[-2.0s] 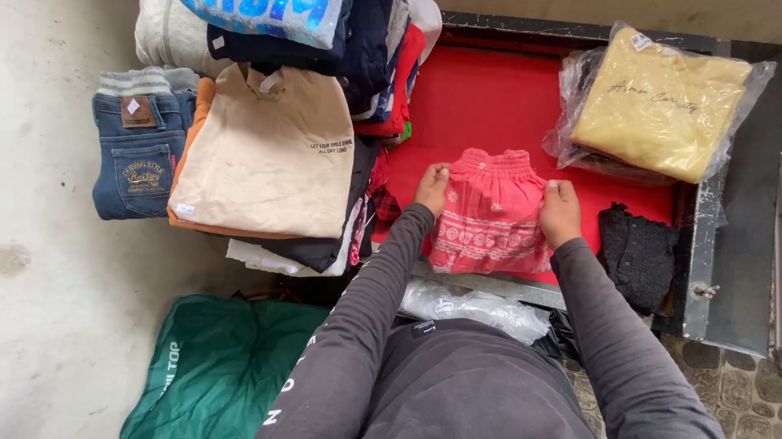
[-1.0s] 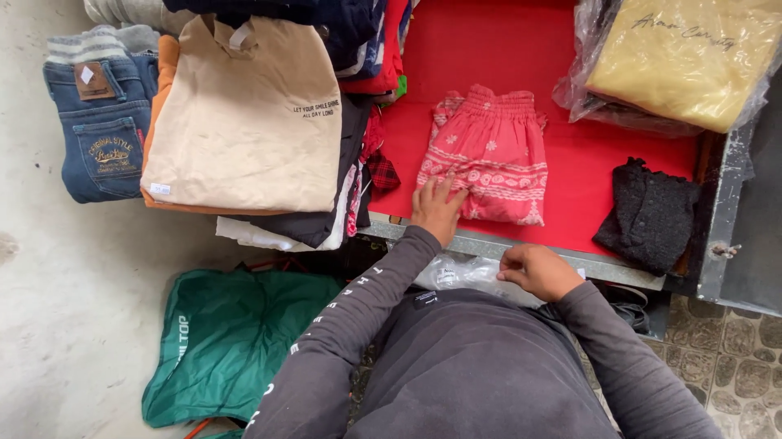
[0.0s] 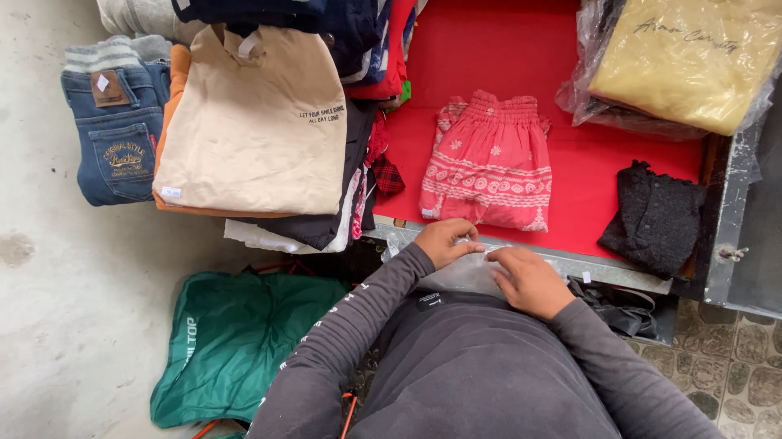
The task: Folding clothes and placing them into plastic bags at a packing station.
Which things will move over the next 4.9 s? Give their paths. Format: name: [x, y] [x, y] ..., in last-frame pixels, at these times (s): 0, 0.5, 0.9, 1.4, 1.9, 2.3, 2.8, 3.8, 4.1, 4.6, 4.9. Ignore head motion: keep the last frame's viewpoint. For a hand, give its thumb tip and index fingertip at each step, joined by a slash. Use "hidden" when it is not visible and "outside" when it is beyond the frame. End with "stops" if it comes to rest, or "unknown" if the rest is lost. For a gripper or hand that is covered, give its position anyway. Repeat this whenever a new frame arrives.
clear plastic bag: [470, 272] [478, 259] [482, 249] [587, 135] [513, 175] [577, 172] [513, 170] [491, 149] [495, 133] [492, 124] [492, 125]
left hand: [483, 249]/[478, 241] [476, 230]/[466, 186] [453, 228]/[459, 200] [492, 277]/[479, 269] [425, 180]/[425, 175] [365, 139]/[378, 121] [441, 184]/[463, 170] [464, 192]/[446, 173] [456, 193]/[418, 162] [456, 180]/[467, 165] [475, 190]/[468, 173]
right hand: [496, 274]/[487, 262] [518, 251]/[506, 249] [511, 235]/[512, 225] [656, 155]/[668, 133] [593, 182]/[622, 205] [535, 261]/[540, 261] [524, 257]/[545, 228] [558, 195]/[571, 182] [580, 175]/[586, 176] [518, 179]/[543, 173] [541, 158]/[550, 169]

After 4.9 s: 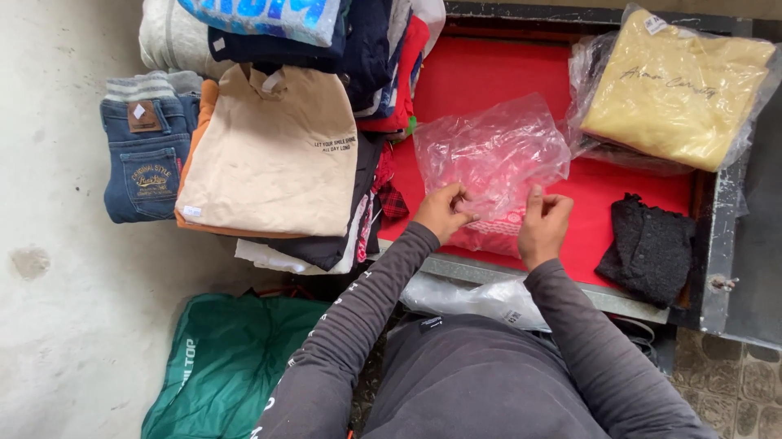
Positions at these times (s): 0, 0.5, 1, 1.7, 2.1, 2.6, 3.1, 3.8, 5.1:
pink patterned garment: [486, 195] [486, 195] [486, 195] [486, 195] [486, 195] [486, 195] [486, 195] [546, 214] [522, 246]
clear plastic bag: [491, 159] [479, 165] [480, 166] [500, 167] [530, 162] [520, 138] [505, 149] [477, 148] [493, 150]
left hand: [475, 218]/[469, 202] [438, 183]/[439, 179] [416, 206]/[409, 184] [424, 207]/[421, 201] [490, 229]/[463, 168] [490, 217]/[498, 211] [456, 219]/[469, 200] [431, 181]/[425, 172] [491, 200]/[500, 189]
right hand: [538, 190]/[546, 199] [517, 229]/[577, 192] [560, 210]/[563, 186] [577, 206]/[580, 195] [626, 157]/[640, 142] [558, 176]/[598, 173] [574, 163]/[568, 151] [574, 215]/[578, 181] [537, 259]/[526, 222]

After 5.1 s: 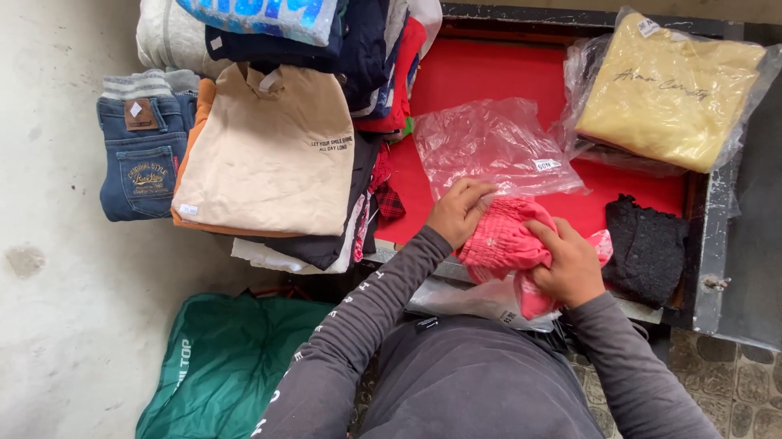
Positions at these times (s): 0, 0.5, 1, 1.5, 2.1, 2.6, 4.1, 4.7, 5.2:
pink patterned garment: [519, 244] [508, 187] [516, 222] [503, 236] [496, 194] [512, 172] [500, 197] [504, 187] [497, 180]
clear plastic bag: [491, 150] [492, 150] [495, 171] [487, 169] [490, 170] [505, 177] [498, 203] [501, 199] [497, 195]
left hand: [489, 200]/[498, 188] [522, 258]/[535, 247] [488, 240]/[482, 235] [459, 231]/[454, 233] [460, 228]/[443, 214] [460, 249]/[459, 235] [458, 244]/[446, 223] [473, 246]/[476, 239] [479, 281]/[495, 268]
right hand: [535, 259]/[524, 222] [509, 225]/[513, 204] [520, 204]/[548, 195] [504, 219]/[519, 210] [495, 226]/[500, 214] [479, 193]/[508, 176] [483, 249]/[501, 215] [482, 227]/[493, 218] [461, 209]/[475, 193]

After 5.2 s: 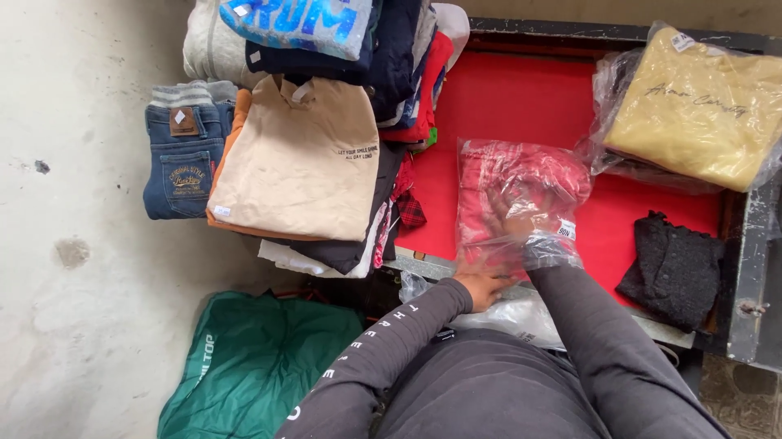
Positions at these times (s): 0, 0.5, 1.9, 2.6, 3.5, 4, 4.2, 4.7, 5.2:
black knit garment: [672, 268] [672, 268] [628, 261] [528, 283] [515, 231] [517, 229] [513, 233] [511, 228] [512, 226]
left hand: [499, 291]/[515, 278] [439, 242]/[456, 222] [477, 241]/[478, 235] [515, 223]/[519, 218] [503, 277]/[504, 256] [473, 221]/[468, 208] [493, 232]/[489, 243] [493, 234]/[490, 221] [481, 239]/[498, 221]
right hand: [482, 218]/[497, 202] [508, 238]/[532, 204] [611, 252]/[645, 246] [525, 273]/[527, 249] [517, 255]/[521, 219] [528, 258]/[518, 217] [523, 267]/[511, 226] [519, 268]/[514, 233] [504, 276]/[513, 225]

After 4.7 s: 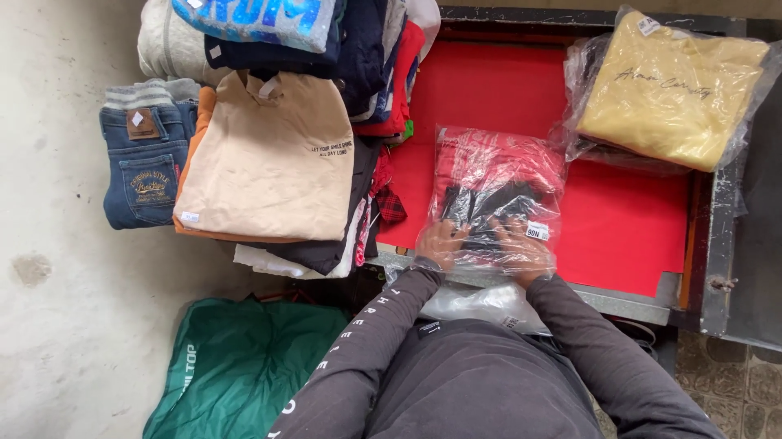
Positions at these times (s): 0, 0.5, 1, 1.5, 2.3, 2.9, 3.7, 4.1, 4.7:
pink patterned garment: [497, 172] [497, 172] [497, 172] [497, 172] [497, 172] [487, 168] [488, 168] [488, 168] [483, 161]
clear plastic bag: [495, 200] [493, 197] [493, 198] [492, 195] [493, 200] [485, 193] [486, 189] stops
black knit garment: [491, 217] [491, 215] [492, 212] [491, 207] [491, 207] [477, 201] [493, 227] [495, 223] [486, 212]
left hand: [474, 224]/[471, 211] [462, 229]/[478, 210] [460, 245]/[462, 209] [469, 290]/[476, 283] [431, 272]/[437, 264] [509, 229]/[486, 209] [461, 247]/[447, 223] [459, 234]/[456, 230] [433, 246]/[434, 228]
right hand: [501, 256]/[494, 221] [486, 265]/[493, 214] [486, 258]/[474, 218] [493, 268]/[490, 237] [565, 287]/[557, 283] [560, 197]/[504, 210] [537, 236]/[559, 212] [496, 267]/[495, 261] [475, 255]/[472, 232]

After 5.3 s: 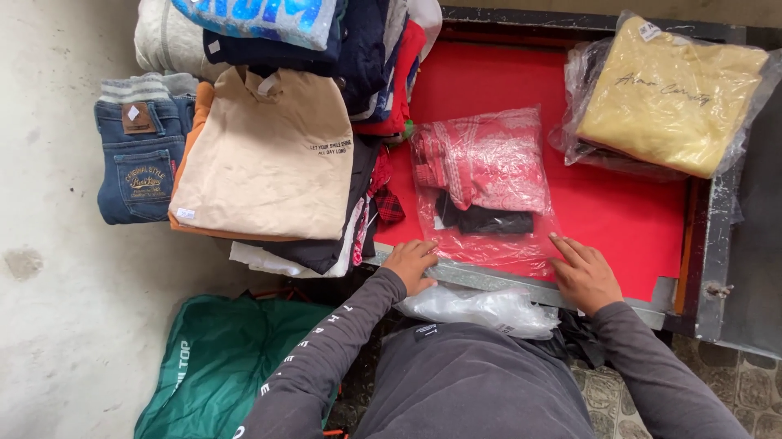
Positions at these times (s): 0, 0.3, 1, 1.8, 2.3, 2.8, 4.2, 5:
pink patterned garment: [484, 165] [483, 173] [487, 184] [488, 191] [488, 195] [482, 201] [489, 201] [489, 201]
clear plastic bag: [485, 190] [483, 195] [488, 194] [489, 202] [489, 203] [481, 207] [488, 208] [488, 208]
black knit garment: [485, 217] [480, 226] [486, 238] [487, 246] [489, 245] [484, 250] [483, 260] [483, 260]
left hand: [432, 281]/[434, 261] [422, 275]/[422, 266] [425, 227]/[424, 225] [431, 241]/[426, 233] [436, 218]/[437, 225] [414, 218]/[416, 220] [468, 214]/[467, 186] [468, 219]/[466, 192]
right hand: [553, 265]/[550, 262] [552, 267]/[549, 257] [574, 220]/[563, 227] [577, 220]/[565, 229] [574, 217]/[563, 226] [553, 218]/[554, 227] [500, 216]/[511, 185] [497, 222]/[509, 190]

